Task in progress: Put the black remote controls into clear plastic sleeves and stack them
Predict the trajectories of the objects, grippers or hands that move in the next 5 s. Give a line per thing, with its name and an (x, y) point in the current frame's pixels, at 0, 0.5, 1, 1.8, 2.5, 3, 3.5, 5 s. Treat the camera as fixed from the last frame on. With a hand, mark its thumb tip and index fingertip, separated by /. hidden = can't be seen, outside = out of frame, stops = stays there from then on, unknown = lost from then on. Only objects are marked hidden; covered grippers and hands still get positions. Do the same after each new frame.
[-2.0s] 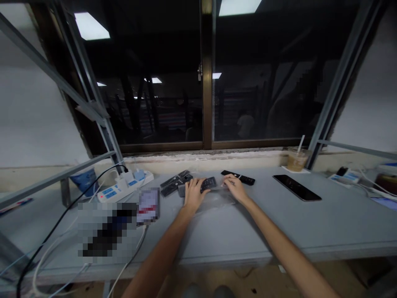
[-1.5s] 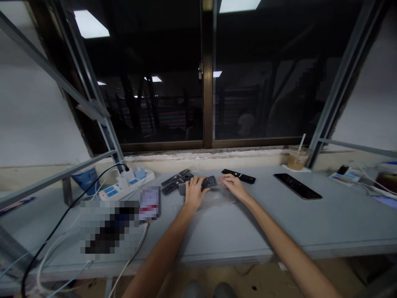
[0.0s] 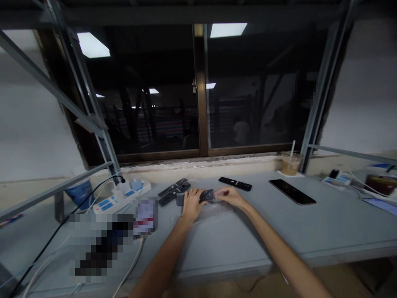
black remote control: (196, 197) (196, 197) (197, 194) (197, 189) (214, 184) (222, 185) (237, 183) (218, 190)
clear plastic sleeve: (198, 197) (197, 196) (196, 194) (190, 191) (199, 190) (189, 200) (174, 207) hidden
left hand: (207, 203)/(206, 192) (207, 202)/(206, 191) (207, 197)/(206, 186) (203, 196)/(205, 184) (203, 193)/(201, 182) (208, 200)/(206, 185) (212, 197)/(206, 191) unknown
right hand: (216, 197)/(214, 196) (215, 195)/(222, 204) (216, 189)/(214, 192) (215, 190)/(213, 194) (233, 177)/(228, 178) (237, 177)/(230, 180) (245, 179)/(240, 180) (225, 196)/(228, 186)

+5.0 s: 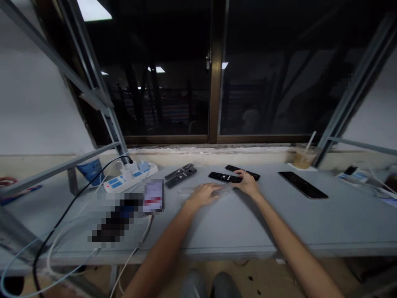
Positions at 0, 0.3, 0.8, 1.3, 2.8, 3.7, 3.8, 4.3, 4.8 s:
black remote control: (225, 177) (229, 176) (232, 175) (234, 174) (236, 173) (241, 175) stops
black remote control: (182, 177) (182, 177) (182, 177) (182, 177) (196, 184) (200, 178) (201, 177) (201, 177) (210, 174)
clear plastic sleeve: (183, 176) (183, 176) (183, 176) (183, 177) (200, 184) (206, 176) (206, 176) (205, 177) (212, 174)
right hand: (232, 183)/(235, 174) (237, 183)/(238, 178) (239, 181)/(241, 180) (241, 181)/(242, 179) (237, 178)/(236, 173) (229, 172)/(227, 173) (230, 170)/(226, 174) (225, 177)/(222, 181) (224, 173)/(220, 176)

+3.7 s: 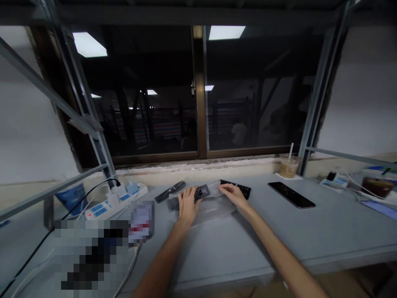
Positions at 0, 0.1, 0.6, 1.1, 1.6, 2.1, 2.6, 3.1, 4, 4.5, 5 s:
black remote control: (190, 197) (190, 197) (191, 197) (195, 194) (202, 193) (197, 193) (194, 195) (213, 187) (229, 183) (231, 186) (222, 188)
clear plastic sleeve: (195, 195) (196, 195) (194, 196) (200, 193) (210, 191) (205, 192) (194, 195) (196, 195) (203, 187) (213, 213) (197, 210)
left hand: (200, 199)/(199, 188) (200, 198)/(199, 188) (200, 200)/(201, 189) (201, 198)/(204, 186) (197, 198)/(203, 185) (199, 198)/(203, 184) (198, 199)/(205, 185) (196, 199)/(198, 188) (196, 193)/(196, 181) (216, 226)/(215, 207) (205, 211)/(201, 200)
right hand: (220, 188)/(219, 189) (220, 186)/(218, 190) (216, 194)/(214, 198) (215, 190)/(212, 193) (213, 191)/(212, 194) (214, 189)/(211, 189) (214, 191)/(211, 190) (231, 179)/(227, 181) (246, 178)/(244, 176) (237, 182)/(234, 179) (227, 193)/(229, 186)

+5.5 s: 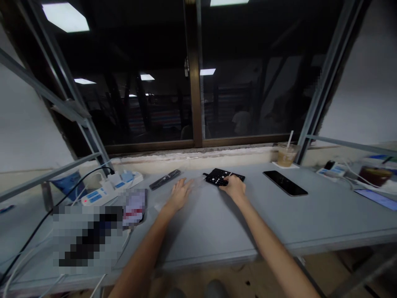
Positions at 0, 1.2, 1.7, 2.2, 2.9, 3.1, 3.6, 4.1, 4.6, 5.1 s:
black remote control: (164, 179) (164, 179) (164, 179) (164, 179) (165, 179) (166, 180) (168, 181) (173, 169) (200, 175) (204, 177)
clear plastic sleeve: (166, 178) (166, 178) (166, 178) (166, 178) (166, 178) (167, 178) (169, 179) (177, 165) (204, 173) (208, 174)
left hand: (190, 189)/(193, 181) (193, 190)/(194, 188) (194, 191)/(195, 189) (173, 180)/(172, 176) (173, 187)/(167, 181) (169, 184)/(167, 178) (168, 186)/(167, 181) (170, 178)/(170, 169) (190, 184)/(195, 175) (196, 188)/(197, 173)
right hand: (222, 187)/(224, 181) (225, 187)/(223, 184) (225, 187)/(224, 185) (220, 187)/(225, 175) (217, 184)/(227, 175) (218, 182)/(227, 175) (218, 182)/(226, 174) (217, 181)/(226, 174) (223, 167)/(221, 168) (219, 169)/(223, 170)

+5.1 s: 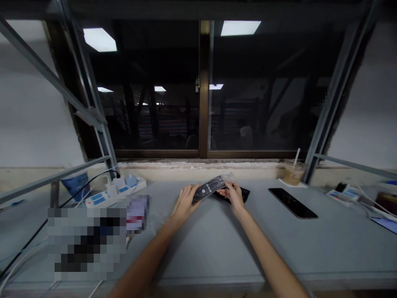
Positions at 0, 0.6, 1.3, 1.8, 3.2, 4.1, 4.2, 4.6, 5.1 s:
black remote control: (207, 189) (197, 194) (192, 194) (197, 196) (196, 197) (202, 189) (212, 186) (232, 185) (225, 189)
clear plastic sleeve: (212, 186) (202, 191) (196, 193) (199, 196) (198, 197) (199, 190) (195, 190) (184, 193) (184, 202)
left hand: (199, 199)/(201, 184) (193, 201)/(190, 194) (197, 200)/(186, 193) (201, 203)/(194, 193) (201, 203)/(198, 191) (193, 198)/(192, 185) (191, 197)/(190, 185) (184, 190)/(180, 188) (191, 211)/(188, 196)
right hand: (223, 182)/(228, 183) (221, 185)/(224, 185) (220, 188)/(215, 192) (213, 190)/(214, 197) (215, 192)/(216, 193) (221, 185)/(219, 185) (231, 180)/(226, 181) (247, 181)/(246, 178) (235, 182)/(230, 180)

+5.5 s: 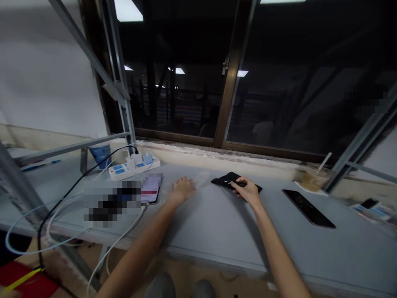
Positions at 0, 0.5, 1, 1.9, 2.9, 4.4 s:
black remote control: (228, 182) (225, 190) (225, 189) (229, 178) (224, 171) (227, 180)
left hand: (194, 190)/(192, 183) (189, 179)/(186, 171) (194, 175)/(196, 172) (200, 182)/(206, 179) (204, 186)/(203, 187) (207, 187)/(210, 179)
right hand: (232, 182)/(236, 182) (227, 194)/(230, 188) (226, 195)/(229, 189) (230, 181)/(229, 174) (239, 185)/(224, 175) (247, 173)/(245, 173)

